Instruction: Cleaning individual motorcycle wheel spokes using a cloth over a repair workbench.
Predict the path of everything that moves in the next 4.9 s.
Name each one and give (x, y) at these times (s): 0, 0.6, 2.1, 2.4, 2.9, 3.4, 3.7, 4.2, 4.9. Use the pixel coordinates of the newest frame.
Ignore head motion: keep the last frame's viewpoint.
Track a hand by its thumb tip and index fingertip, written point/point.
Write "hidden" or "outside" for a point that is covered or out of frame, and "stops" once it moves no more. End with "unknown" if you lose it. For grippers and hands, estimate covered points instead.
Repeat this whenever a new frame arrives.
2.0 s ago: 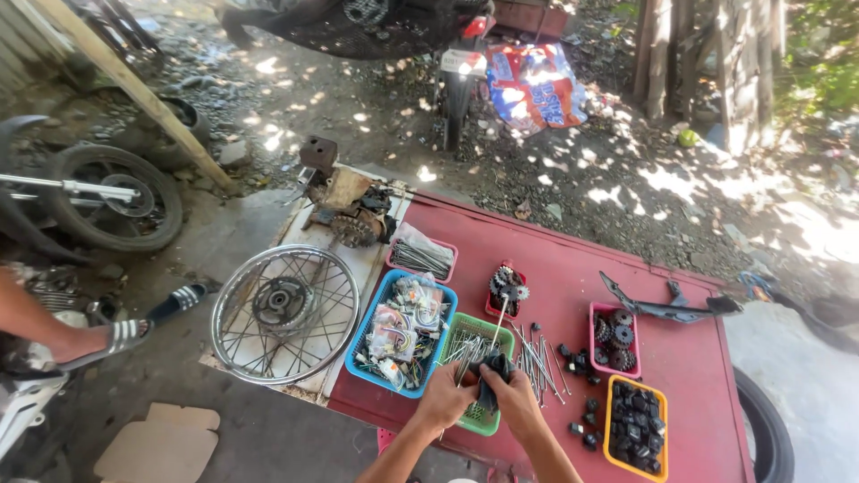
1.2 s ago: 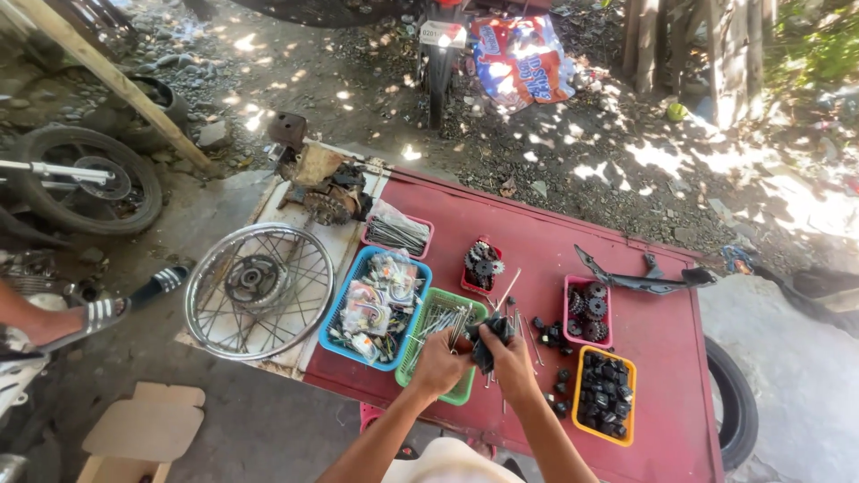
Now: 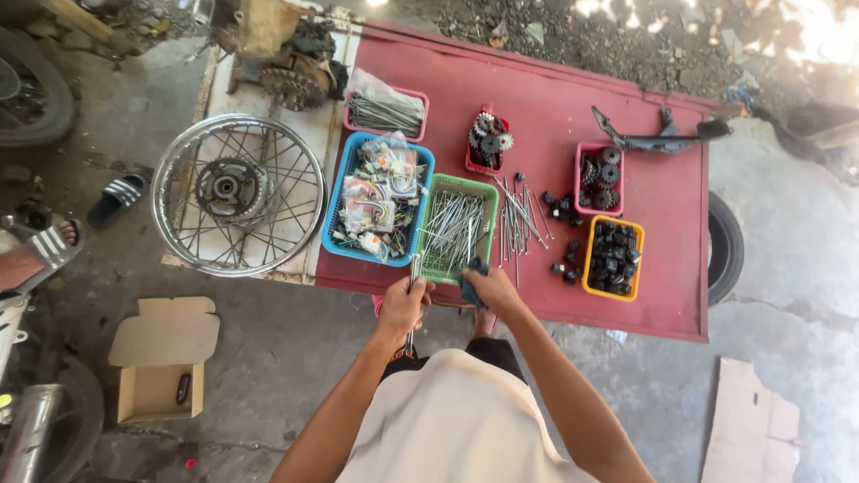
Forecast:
dark cleaning cloth: (474, 283) (505, 236) (521, 220) (501, 246) (573, 221) (540, 255) (521, 251) (530, 256) (589, 224)
small bunch of metal spokes: (412, 293) (459, 267) (444, 272) (447, 266) (507, 275) (505, 276) (480, 265) (454, 276) (518, 267)
left hand: (421, 280)/(432, 290) (478, 253)/(477, 285) (462, 287)/(471, 281) (477, 288)/(472, 275) (525, 290)/(531, 296) (528, 286)/(529, 291) (508, 282)/(503, 282) (470, 292)/(472, 293) (533, 287)/(529, 285)
right hand: (463, 275)/(465, 285) (480, 220)/(485, 232) (519, 201)/(515, 207) (500, 226)/(494, 234) (573, 202)/(568, 209) (530, 240)/(529, 251) (509, 235)/(507, 246) (534, 233)/(525, 239) (590, 200)/(584, 211)

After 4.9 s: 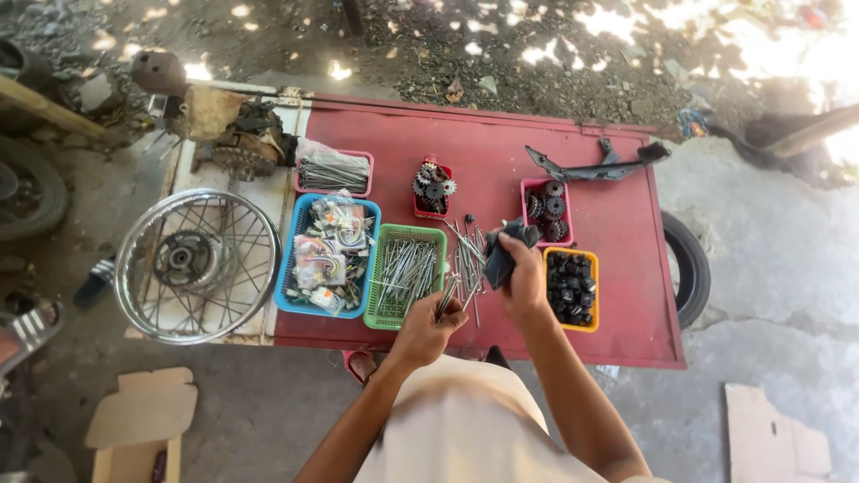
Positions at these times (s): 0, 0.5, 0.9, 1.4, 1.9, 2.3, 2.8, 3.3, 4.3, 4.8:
dark cleaning cloth: (506, 252) (513, 265) (451, 301) (445, 326) (444, 288) (476, 260) (435, 274) (452, 283) (470, 299) (453, 282)
small bunch of metal spokes: (446, 299) (455, 312) (418, 299) (379, 335) (385, 295) (423, 303) (400, 287) (384, 306) (431, 288) (409, 293)
left hand: (467, 318)/(463, 316) (480, 330)/(475, 327) (438, 308)/(441, 316) (391, 320)/(404, 326) (397, 290)/(411, 294) (433, 302)/(445, 313) (421, 296)/(430, 294) (401, 336)/(404, 333) (463, 313)/(459, 307) (433, 322)/(430, 315)
right hand: (503, 230)/(500, 240) (506, 250)/(506, 263) (443, 284)/(440, 298) (435, 318)/(439, 328) (428, 271)/(433, 290) (457, 246)/(463, 264) (422, 261)/(418, 275) (456, 259)/(450, 270) (459, 287)/(460, 297) (448, 274)/(438, 273)

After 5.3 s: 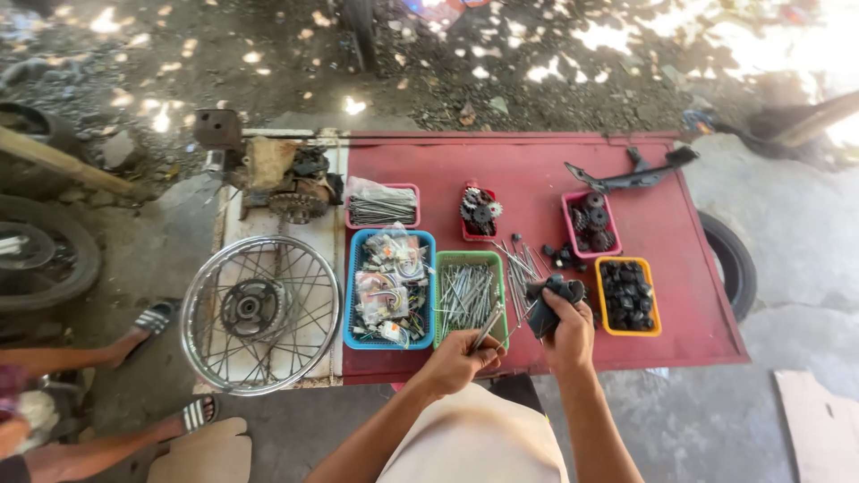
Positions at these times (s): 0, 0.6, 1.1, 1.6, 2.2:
dark cleaning cloth: (552, 305) (548, 278) (524, 308) (495, 325) (505, 307)
small bunch of metal spokes: (485, 331) (494, 313) (487, 307) (429, 330) (477, 306)
left hand: (494, 356)/(500, 358) (507, 335)/(514, 335) (511, 318)/(514, 314) (435, 319)/(453, 326) (481, 312)/(490, 335)
right hand: (552, 295)/(548, 291) (545, 272)/(536, 267) (513, 306)/(508, 307) (484, 323)/(490, 333) (478, 299)/(486, 314)

